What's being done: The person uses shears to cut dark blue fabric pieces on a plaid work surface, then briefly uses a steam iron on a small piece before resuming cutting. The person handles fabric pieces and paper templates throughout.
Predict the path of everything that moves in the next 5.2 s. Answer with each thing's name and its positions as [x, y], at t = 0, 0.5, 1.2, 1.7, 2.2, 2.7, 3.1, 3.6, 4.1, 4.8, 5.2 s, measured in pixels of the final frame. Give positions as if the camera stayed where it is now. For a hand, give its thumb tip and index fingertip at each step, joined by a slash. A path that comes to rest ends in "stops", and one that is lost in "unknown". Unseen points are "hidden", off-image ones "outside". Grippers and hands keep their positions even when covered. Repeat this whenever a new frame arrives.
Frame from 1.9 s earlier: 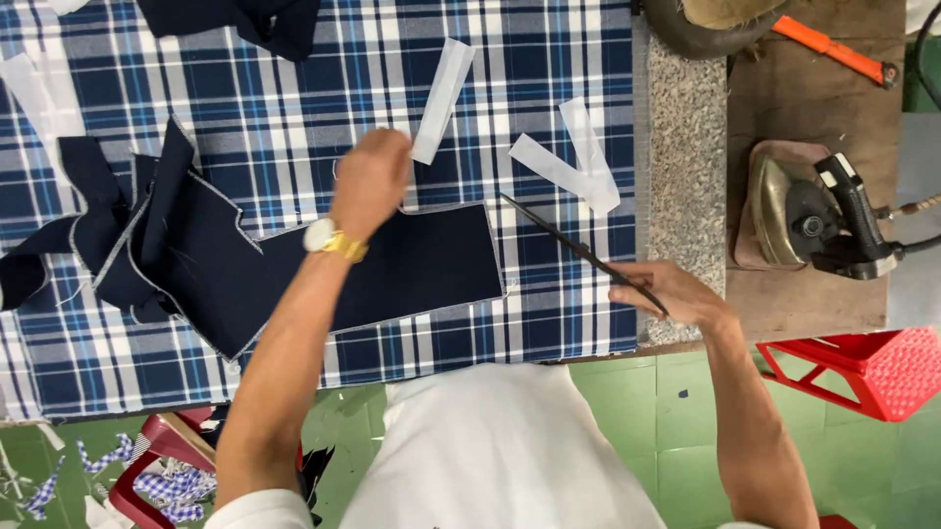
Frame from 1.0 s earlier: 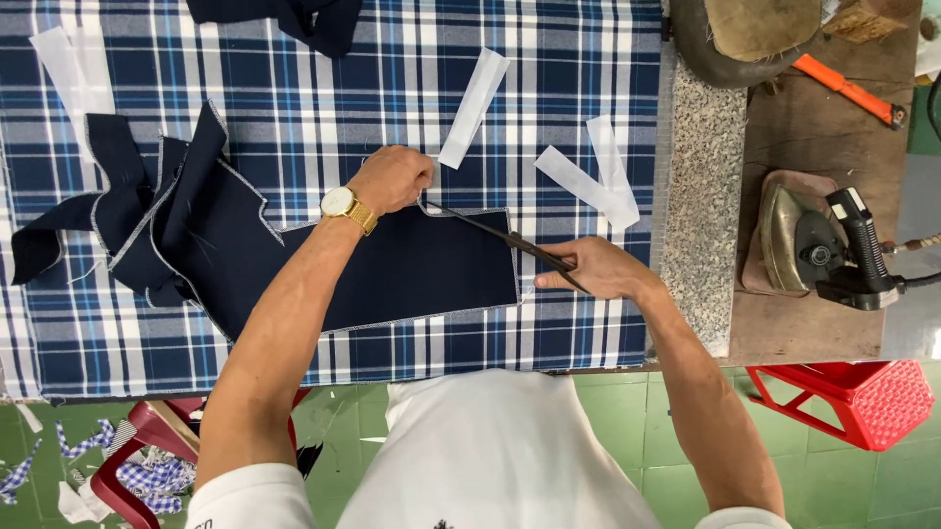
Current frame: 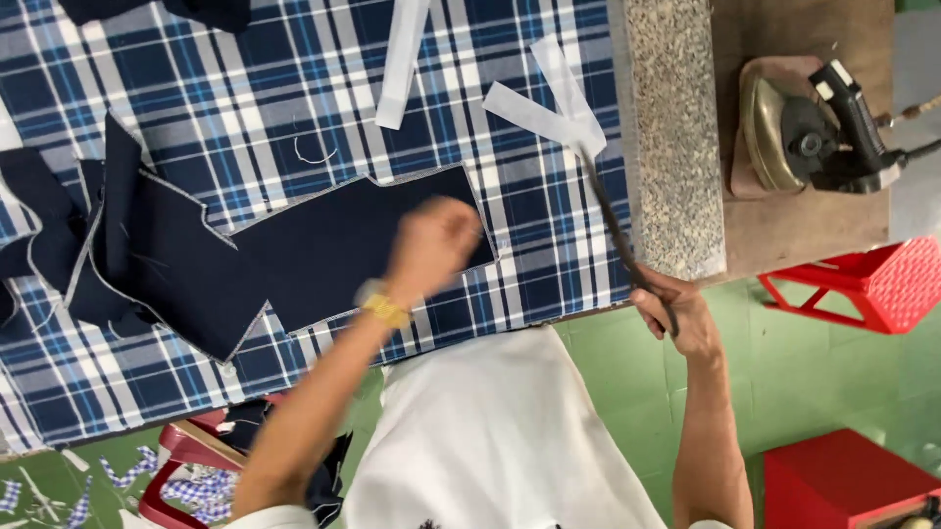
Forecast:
large tailor's shears: [623, 247] [602, 295] [606, 280] [563, 289] [544, 291] [654, 219] [633, 99] [622, 93] [613, 105] [619, 104] [623, 102]
navy fabric panel with white edging: [360, 247] [360, 247] [360, 247] [371, 240] [372, 239] [389, 235] [389, 235] [406, 228] [285, 238] [193, 234] [193, 234]
navy fabric panel with white edging: [176, 257] [176, 257] [176, 257] [176, 257] [176, 257] [176, 257] [176, 257] [176, 257] [176, 257] [219, 307] [223, 303]
left hand: [471, 225]/[476, 225] [526, 262]/[497, 256] [508, 197]/[507, 197] [451, 224]/[459, 229] [457, 226]/[463, 232] [398, 269]/[401, 272] [368, 357]/[365, 355] [345, 286]/[340, 285] [137, 271]/[131, 256] [207, 379]/[216, 388] [214, 377]/[230, 375]
right hand: [631, 293]/[627, 264] [608, 353]/[605, 329] [614, 327]/[606, 298] [601, 334]/[579, 307] [576, 337]/[560, 308] [654, 262]/[645, 224] [625, 151]/[646, 118] [624, 171]/[641, 128] [632, 185]/[631, 169] [629, 179]/[636, 149] [638, 164]/[643, 128]

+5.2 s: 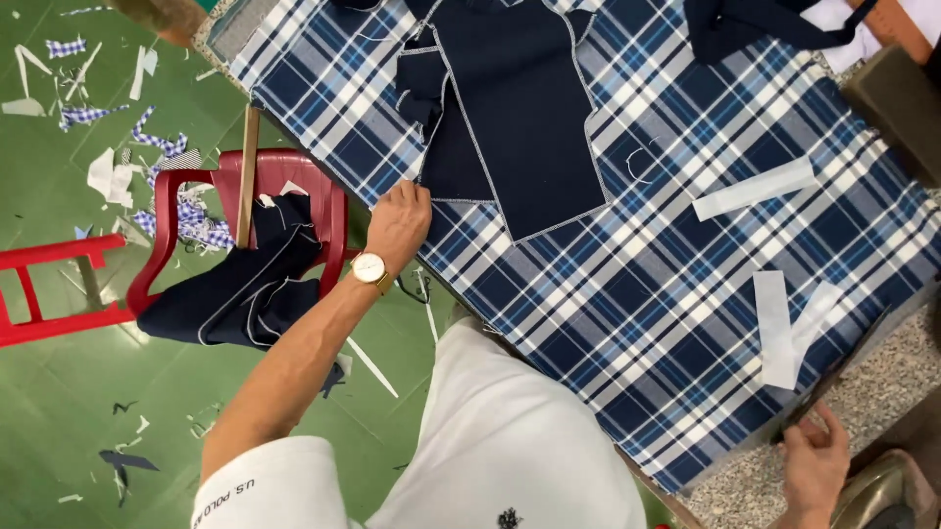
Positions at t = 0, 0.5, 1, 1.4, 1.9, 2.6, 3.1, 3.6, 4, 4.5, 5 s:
large tailor's shears: [831, 379] [810, 391] [502, 281] [483, 263] [664, 351] [721, 409] [742, 446] [761, 477] [757, 491] [764, 478] [694, 406]
navy fabric panel with white edging: [522, 118] [522, 118] [522, 118] [522, 118] [522, 118] outside [604, 34] stops
navy fabric panel with white edging: [453, 162] [453, 161] [456, 164] [457, 164] [454, 162] [469, 2] [500, 1] stops
pair of white interfacing strips: [787, 332] [787, 332] [787, 332] [787, 332] [787, 332] [787, 332] [787, 332] [787, 332] [784, 326] [748, 347] [658, 290]
left hand: [408, 198]/[415, 209] [413, 207]/[410, 203] [409, 212]/[406, 214] [408, 211]/[407, 214] [437, 133]/[421, 123] outside [650, 169]/[646, 170] [745, 385]/[753, 377] [778, 363]/[812, 379] [792, 357]/[790, 345] [691, 288]/[690, 276]
right hand: [790, 423]/[819, 408] [749, 456]/[753, 417] [511, 324]/[514, 297] [495, 309]/[496, 279] [656, 403]/[661, 376] [699, 454]/[702, 421] [716, 493]/[720, 457] [732, 512]/[733, 492] [723, 526]/[733, 504] [743, 525]/[737, 479] [701, 478]/[672, 417]

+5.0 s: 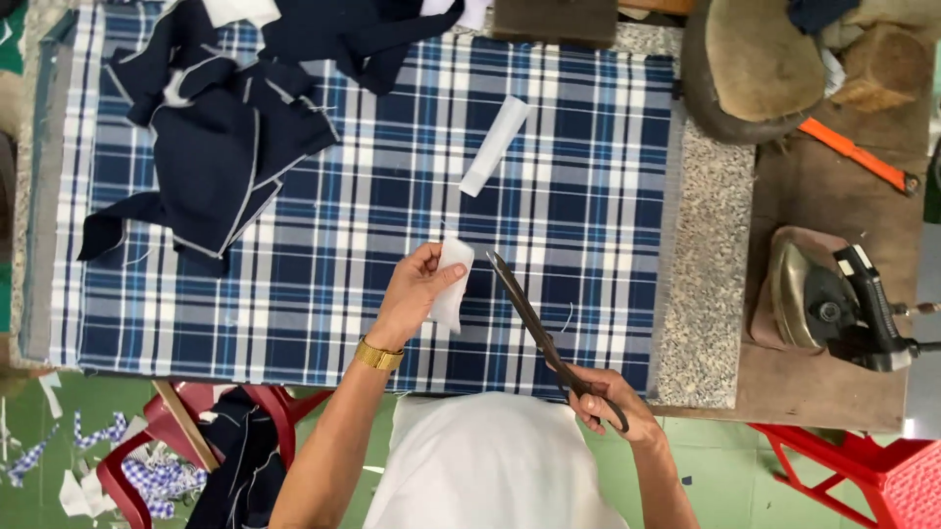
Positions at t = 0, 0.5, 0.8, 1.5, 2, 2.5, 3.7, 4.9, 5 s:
large tailor's shears: [547, 345] [526, 352] [524, 354] [573, 336] [613, 338] [606, 329] [530, 260] [521, 347] [517, 347]
pair of white interfacing strips: [450, 285] [434, 289] [435, 297] [439, 295] [488, 96] [490, 38] stops
white interfacing strip: [494, 145] [494, 145] [494, 145] [494, 145] [494, 145] [501, 139] [414, 262] [388, 262] [386, 260]
left hand: [463, 268]/[461, 258] [448, 271]/[441, 284] [454, 283]/[452, 288] [462, 272]/[456, 282] [489, 58]/[486, 65] [502, 173]/[487, 164] [438, 275]/[441, 270] [434, 244]/[441, 231] [434, 241]/[441, 229]
right hand: [579, 401]/[547, 364] [566, 406]/[530, 374] [565, 404]/[526, 375] [586, 380]/[562, 357] [613, 388]/[596, 360] [611, 384]/[595, 355] [503, 316]/[516, 296] [572, 391]/[513, 381] [571, 392]/[511, 385]

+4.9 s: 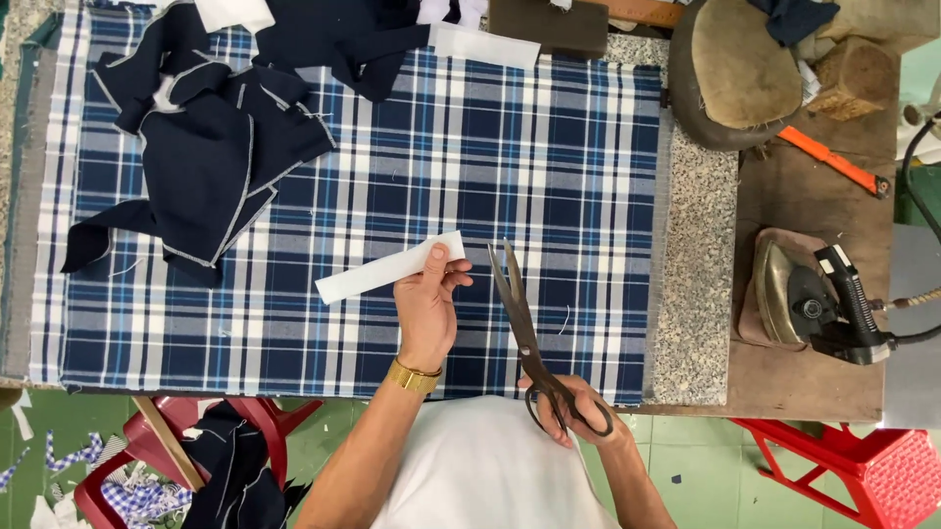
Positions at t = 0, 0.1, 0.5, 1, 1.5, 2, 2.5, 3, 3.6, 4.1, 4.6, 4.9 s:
large tailor's shears: [529, 350] [526, 350] [513, 352] [511, 350] [510, 335] [587, 323] [581, 299] [600, 161] stops
navy fabric panel with white edging: [198, 179] [198, 179] [198, 179] [198, 179] [198, 179] [198, 179] [198, 179] [198, 179] [198, 179] [198, 179] [227, 148] [274, 161]
narrow navy fabric strip: [100, 231] [100, 231] [100, 231] [100, 231] [100, 231] [100, 231] [100, 231] [100, 231] [100, 231] [100, 231] [170, 220] [239, 226]
white interfacing strip: [390, 269] [388, 266] [386, 272] [384, 276] [420, 281] [467, 205] [459, 85] stops
left hand: [439, 249]/[446, 237] [439, 247]/[445, 235] [440, 246]/[442, 236] [437, 247]/[441, 239] [452, 258]/[462, 259] [506, 206]/[510, 216] [503, 194]/[506, 190] [320, 288]/[292, 267] [522, 356]/[533, 340] [201, 295]/[153, 285] [254, 203]/[255, 198] [310, 224]/[314, 215]
right hand: [578, 392]/[518, 384] [578, 393]/[516, 388] [564, 394]/[507, 391] [559, 391]/[505, 388] [535, 375]/[510, 384] [594, 362]/[566, 347] [580, 345]/[563, 328] [587, 204]/[601, 195] [509, 242]/[518, 212] [534, 241]/[544, 217] [558, 224]/[584, 197] [555, 223]/[582, 198]

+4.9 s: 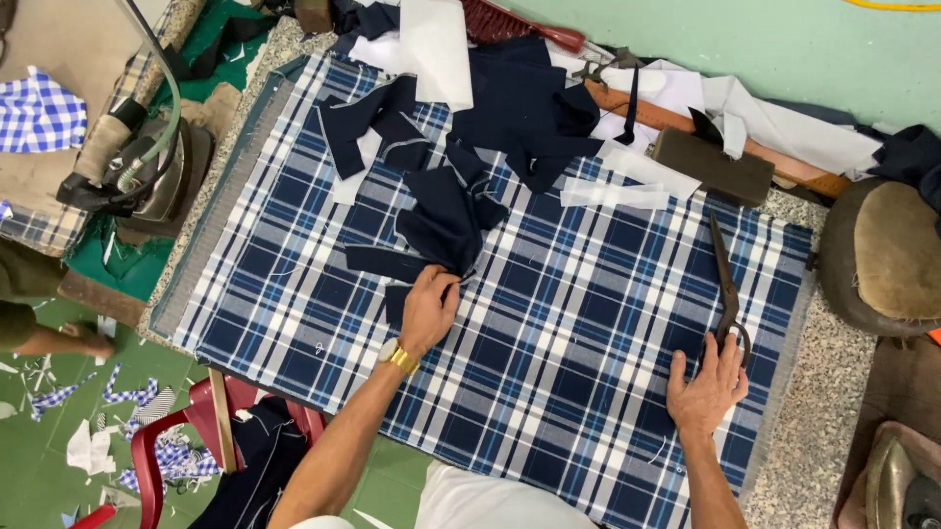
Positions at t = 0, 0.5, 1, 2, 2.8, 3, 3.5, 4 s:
navy fabric panel with white edging: [463, 206] [447, 197] [425, 118] [497, 124] stops
navy fabric panel with white edging: [438, 220] [417, 200] [400, 98] [478, 105] stops
stacked white interfacing strips: [354, 168] [354, 168] [356, 160] [359, 149] [424, 220] [438, 247] [550, 329] [569, 359]
left hand: [455, 286]/[457, 277] [415, 237]/[418, 230] [387, 108]/[396, 94] [354, 180]/[339, 165] [421, 244]/[425, 246] [442, 253]/[443, 250] [566, 356]/[565, 339] [599, 387]/[596, 370]
right hand: [679, 352]/[710, 335] [679, 353]/[710, 335] [680, 353]/[711, 336] [679, 345]/[709, 330] [681, 350]/[710, 334] [680, 351]/[709, 335] [610, 401]/[608, 371] [605, 407]/[605, 396]

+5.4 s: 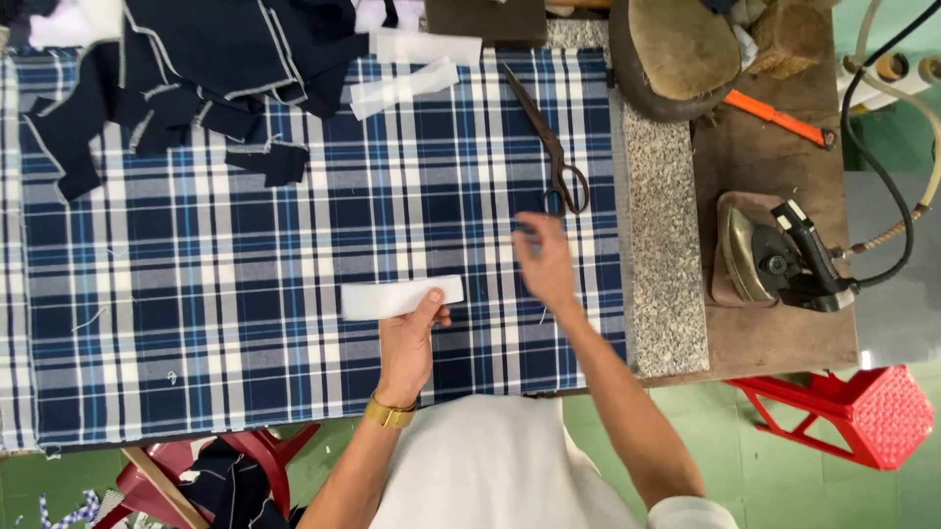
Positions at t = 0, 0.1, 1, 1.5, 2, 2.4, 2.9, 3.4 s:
large tailor's shears: [554, 150] [552, 145] [514, 315] [489, 346] [486, 345] [485, 338] [487, 330] [538, 300]
stacked white interfacing strips: [401, 297] [380, 299] [359, 270] [348, 278] [341, 286] [364, 287] [374, 290] [404, 282]
left hand: [441, 292]/[438, 285] [425, 291]/[423, 284] [398, 248]/[394, 241] [388, 250]/[387, 234] [383, 258]/[387, 242] [405, 265]/[412, 254] [415, 265]/[424, 256] [447, 279]/[451, 277]
right hand: [514, 232]/[516, 217] [550, 209]/[552, 188] [544, 368]/[507, 341] [538, 398]/[483, 376] [532, 397]/[478, 378] [539, 378]/[483, 390] [538, 367]/[483, 381] [541, 345]/[519, 323]

